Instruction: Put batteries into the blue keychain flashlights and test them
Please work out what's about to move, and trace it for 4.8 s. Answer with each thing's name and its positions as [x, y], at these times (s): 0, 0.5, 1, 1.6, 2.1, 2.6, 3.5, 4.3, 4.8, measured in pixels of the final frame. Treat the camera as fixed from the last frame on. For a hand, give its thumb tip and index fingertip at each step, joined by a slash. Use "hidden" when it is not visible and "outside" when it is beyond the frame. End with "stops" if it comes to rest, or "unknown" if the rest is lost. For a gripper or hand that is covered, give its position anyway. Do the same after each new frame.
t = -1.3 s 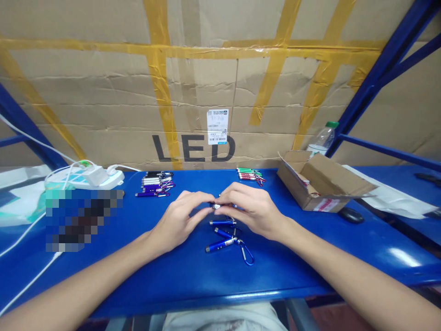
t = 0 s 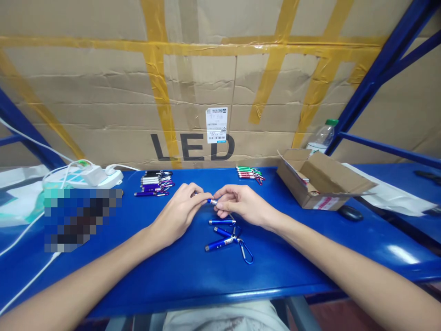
blue flashlight body: [209, 201] [210, 200] [202, 195] [206, 196] stops
silver button battery: [214, 202] [214, 201] [214, 199] [214, 196] [210, 195] [210, 194] [214, 197] stops
left hand: [204, 201]/[216, 197] [202, 200]/[214, 197] [199, 200]/[214, 198] [205, 199]/[212, 194] [205, 198]/[209, 193] [205, 198]/[210, 193] [202, 197]/[212, 192] [201, 195]/[210, 190] [201, 194]/[210, 189]
right hand: [214, 207]/[214, 201] [213, 208]/[213, 203] [210, 210]/[210, 209] [214, 200]/[212, 203] [220, 194]/[210, 194] [222, 191]/[215, 190] [215, 198]/[216, 196] stops

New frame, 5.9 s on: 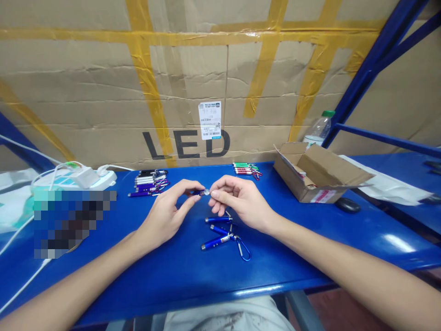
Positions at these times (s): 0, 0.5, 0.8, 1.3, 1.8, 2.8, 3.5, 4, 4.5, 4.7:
blue flashlight body: [198, 192] [195, 186] [195, 196] [187, 196] [194, 193] [205, 202] [206, 204] [202, 205] [186, 185] [189, 187]
silver button battery: [207, 192] [193, 181] [200, 196] [194, 207] [194, 207] [194, 207] [194, 207] [194, 207] [194, 207] [197, 210]
left hand: [199, 196]/[203, 189] [199, 194]/[200, 183] [194, 197]/[202, 193] [185, 201]/[197, 200] [199, 198]/[206, 192] [208, 208]/[210, 203] [210, 211]/[209, 206] [205, 209]/[205, 205] [195, 190]/[191, 187] [196, 192]/[193, 188]
right hand: [209, 194]/[212, 195] [213, 193]/[212, 198] [219, 188]/[213, 193] [217, 192]/[215, 196] [215, 193]/[211, 191] [213, 195]/[210, 193] [206, 207]/[209, 205] [208, 217]/[211, 205] [208, 206]/[193, 203] [204, 211]/[198, 212]

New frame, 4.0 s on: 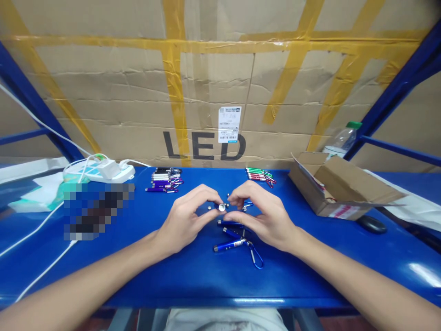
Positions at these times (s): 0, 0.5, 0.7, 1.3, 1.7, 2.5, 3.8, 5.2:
blue flashlight body: [220, 206] [204, 185] [206, 187] [210, 192] [212, 195] [221, 207] [215, 199] [223, 204]
silver button battery: [209, 208] [209, 208] [211, 210] [219, 204] [226, 197] [225, 205] hidden hidden
silver button battery: hidden [278, 218] [278, 218] [278, 218] hidden hidden [274, 216] [226, 199]
left hand: [222, 210]/[223, 207] [212, 191]/[208, 188] [213, 193]/[210, 189] [216, 197]/[214, 195] [219, 200]/[215, 197] [226, 210]/[221, 209] [222, 206]/[219, 203] [225, 212]/[226, 207]
right hand: [226, 218]/[230, 207] [222, 208]/[208, 204] [217, 213]/[211, 213] [217, 216]/[220, 219] [228, 199]/[227, 197] [219, 209]/[227, 208] [275, 221]/[276, 217] [229, 200]/[228, 201]

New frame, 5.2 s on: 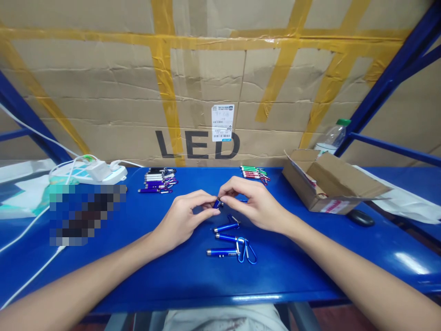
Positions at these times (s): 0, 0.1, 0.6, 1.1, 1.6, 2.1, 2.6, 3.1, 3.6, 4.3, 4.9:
right hand: [223, 199]/[221, 200] [223, 203]/[221, 202] [220, 199]/[218, 200] [218, 198]/[217, 200] [219, 197]/[215, 198] [219, 197]/[215, 198] [233, 187]/[232, 191] [218, 195]/[217, 197] [219, 196]/[215, 197] stops

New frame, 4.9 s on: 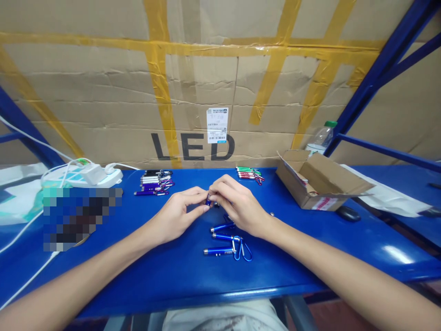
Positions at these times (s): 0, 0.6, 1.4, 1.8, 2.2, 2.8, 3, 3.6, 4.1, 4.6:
silver button battery: [271, 214] [271, 214] [271, 214] [271, 214] hidden hidden hidden hidden [213, 195] [209, 194]
left hand: [211, 206]/[220, 203] [211, 206]/[220, 204] [211, 206]/[221, 203] [210, 206]/[222, 198] [209, 205]/[219, 195] [208, 204]/[215, 193] [208, 203]/[215, 192] [209, 203]/[215, 192] [213, 208]/[220, 203] [213, 207]/[220, 202]
right hand: [214, 195]/[208, 199] [214, 197]/[209, 200] [215, 196]/[209, 199] [216, 197]/[211, 198] [222, 191]/[219, 191] [275, 217]/[274, 215] [270, 212]/[269, 213] [250, 197]/[252, 200] [217, 196]/[216, 195] [216, 197]/[215, 202]

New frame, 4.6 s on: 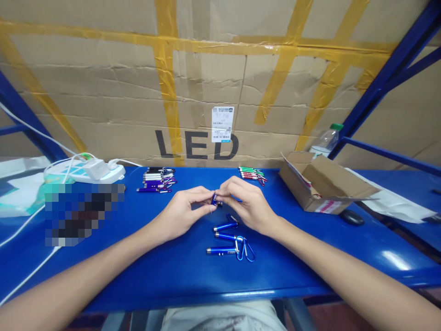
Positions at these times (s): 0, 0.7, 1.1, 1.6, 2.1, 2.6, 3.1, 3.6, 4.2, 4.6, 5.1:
left hand: [217, 206]/[224, 202] [217, 205]/[227, 203] [215, 205]/[226, 202] [215, 205]/[226, 203] [215, 205]/[225, 204] [215, 207]/[219, 212] [215, 208]/[217, 214] [215, 207]/[217, 214] [215, 207]/[218, 213] stops
right hand: [221, 196]/[220, 201] [222, 196]/[222, 205] [223, 195]/[219, 204] [224, 195]/[220, 204] [223, 196]/[220, 206] [221, 199]/[223, 210] stops

